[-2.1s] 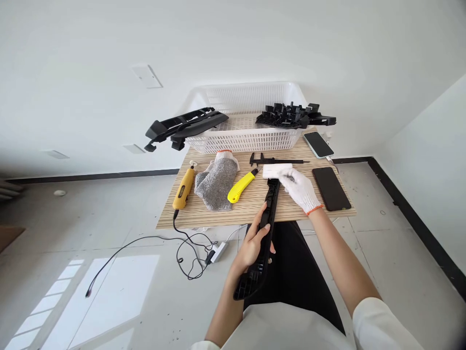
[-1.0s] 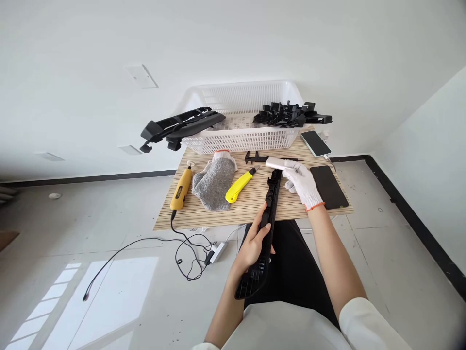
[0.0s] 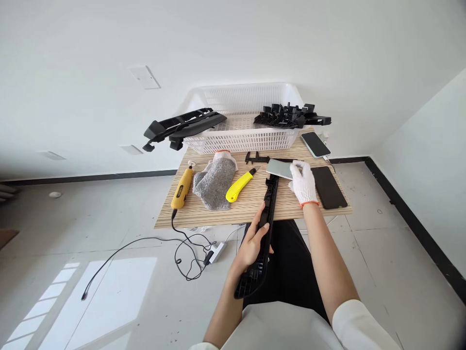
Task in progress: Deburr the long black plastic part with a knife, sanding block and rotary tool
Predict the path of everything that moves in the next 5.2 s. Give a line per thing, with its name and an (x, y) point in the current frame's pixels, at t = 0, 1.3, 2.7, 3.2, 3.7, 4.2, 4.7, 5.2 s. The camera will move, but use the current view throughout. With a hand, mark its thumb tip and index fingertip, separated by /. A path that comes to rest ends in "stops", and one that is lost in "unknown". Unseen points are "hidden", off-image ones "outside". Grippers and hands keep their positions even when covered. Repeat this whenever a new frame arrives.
long black plastic part: (264, 235) (261, 236) hidden (261, 236) (261, 234) (260, 232) (266, 228) (267, 226)
white and grey-green sanding block: (281, 169) (282, 169) (275, 173) (285, 168) (280, 177) (274, 198) (271, 185) (279, 181)
right hand: (294, 165)/(294, 163) (292, 165)/(290, 166) (290, 166)/(289, 169) (294, 164)/(294, 167) (290, 176)/(291, 173) (283, 185)/(283, 198) (278, 179)/(282, 175) (285, 175)/(287, 173)

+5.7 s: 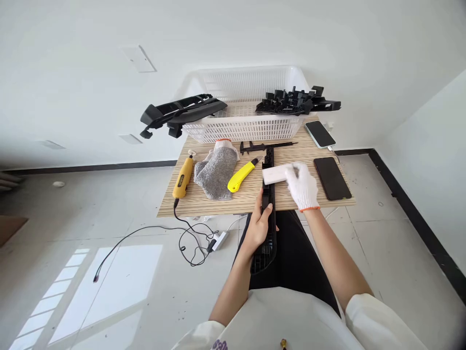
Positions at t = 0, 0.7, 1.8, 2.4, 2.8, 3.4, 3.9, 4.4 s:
right hand: (286, 168)/(289, 166) (286, 167)/(287, 166) (283, 169)/(290, 176) (281, 162)/(284, 163) (281, 165)/(283, 167) (287, 163)/(290, 165) (286, 163)/(291, 163) (290, 165)/(290, 159)

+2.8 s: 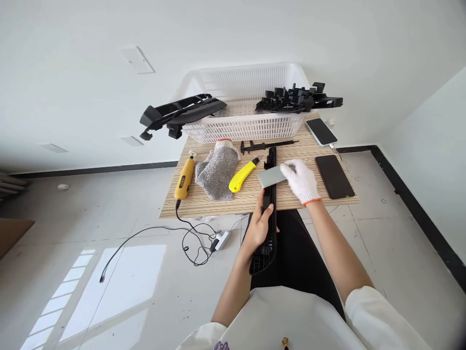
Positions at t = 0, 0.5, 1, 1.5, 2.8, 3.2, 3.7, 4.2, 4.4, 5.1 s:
long black plastic part: (269, 214) (269, 214) (270, 214) (270, 213) (264, 216) (270, 202) (271, 198) (270, 196) (269, 192) (272, 189)
white and grey-green sanding block: (273, 176) (283, 171) (279, 173) (279, 174) (280, 175) (296, 166) (294, 165) (286, 195) (283, 193) (280, 190)
left hand: (274, 204)/(260, 190) (273, 204)/(260, 191) (273, 204)/(261, 191) (273, 204)/(263, 191) (258, 267)/(251, 217) (269, 239)/(260, 207) (281, 248)/(267, 208) (272, 236)/(266, 213) (259, 228)/(263, 213) (258, 223)/(263, 212)
right hand: (283, 164)/(286, 166) (289, 162)/(292, 164) (288, 162)/(294, 161) (292, 164)/(292, 158) (283, 182)/(287, 175) (305, 169)/(306, 161) (302, 175)/(314, 152) (295, 178)/(284, 170) (285, 182)/(282, 166) (279, 179)/(281, 172)

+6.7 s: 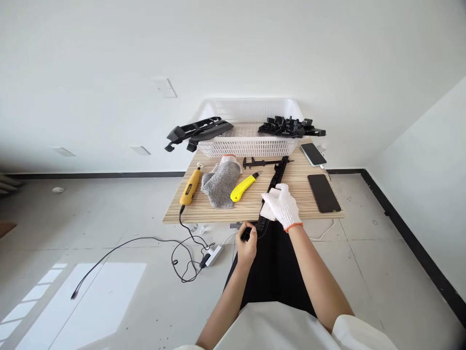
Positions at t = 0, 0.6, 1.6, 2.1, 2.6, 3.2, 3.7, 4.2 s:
long black plastic part: (272, 192) (272, 196) (275, 196) (275, 197) (275, 196) (276, 198) (274, 198) (266, 202)
white and grey-green sanding block: (270, 205) (272, 204) hidden (300, 210) (279, 198) (283, 198) (297, 209) (298, 212)
left hand: (256, 226)/(253, 233) (266, 227)/(260, 228) (276, 224)/(259, 213) (276, 222)/(259, 212) (280, 224)/(258, 210) (279, 224)/(256, 210) (277, 225)/(257, 213) (274, 229)/(261, 225)

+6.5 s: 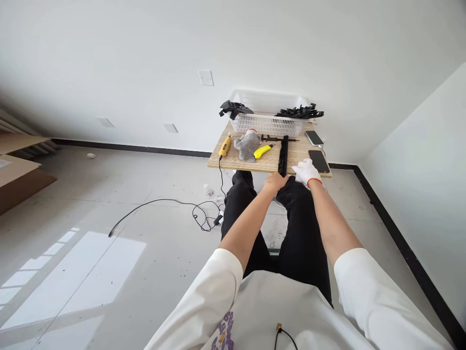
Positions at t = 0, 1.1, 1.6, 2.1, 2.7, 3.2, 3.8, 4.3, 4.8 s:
long black plastic part: (283, 157) (283, 157) (283, 157) (278, 156) (277, 155) (274, 154) (274, 155) (273, 162) (273, 162)
white and grey-green sanding block: (300, 174) (299, 174) (292, 169) (285, 163) (280, 165) (277, 163) stops
left hand: (289, 177)/(279, 178) (289, 176)/(279, 181) (288, 176)/(279, 184) (283, 178)/(275, 186) (283, 176)/(275, 186) (282, 176)/(274, 186) (282, 179)/(277, 185) (269, 167)/(279, 174) (270, 162)/(270, 171)

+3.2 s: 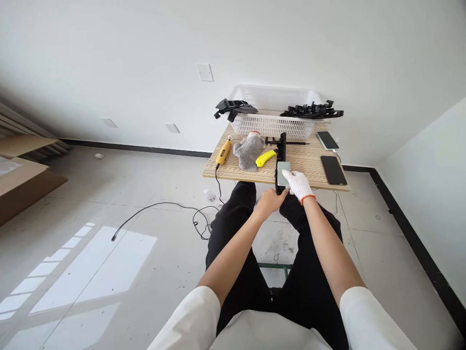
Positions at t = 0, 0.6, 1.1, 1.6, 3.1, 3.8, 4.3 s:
long black plastic part: (280, 162) (280, 164) (279, 171) (279, 171) (274, 174) (280, 176) (281, 175)
white and grey-green sanding block: (284, 173) (284, 173) (282, 173) (282, 172) (296, 175) stops
left hand: (289, 189)/(279, 199) (289, 192)/(283, 199) (274, 177)/(286, 186) (275, 172)/(275, 181) (269, 177)/(270, 174) (275, 178)/(281, 172) (279, 178)/(280, 175)
right hand: (283, 171)/(286, 181) (283, 170)/(283, 179) (281, 169)/(284, 180) (281, 170)/(282, 180) (288, 171)/(290, 179) (294, 170)/(296, 181) (290, 171)/(294, 184)

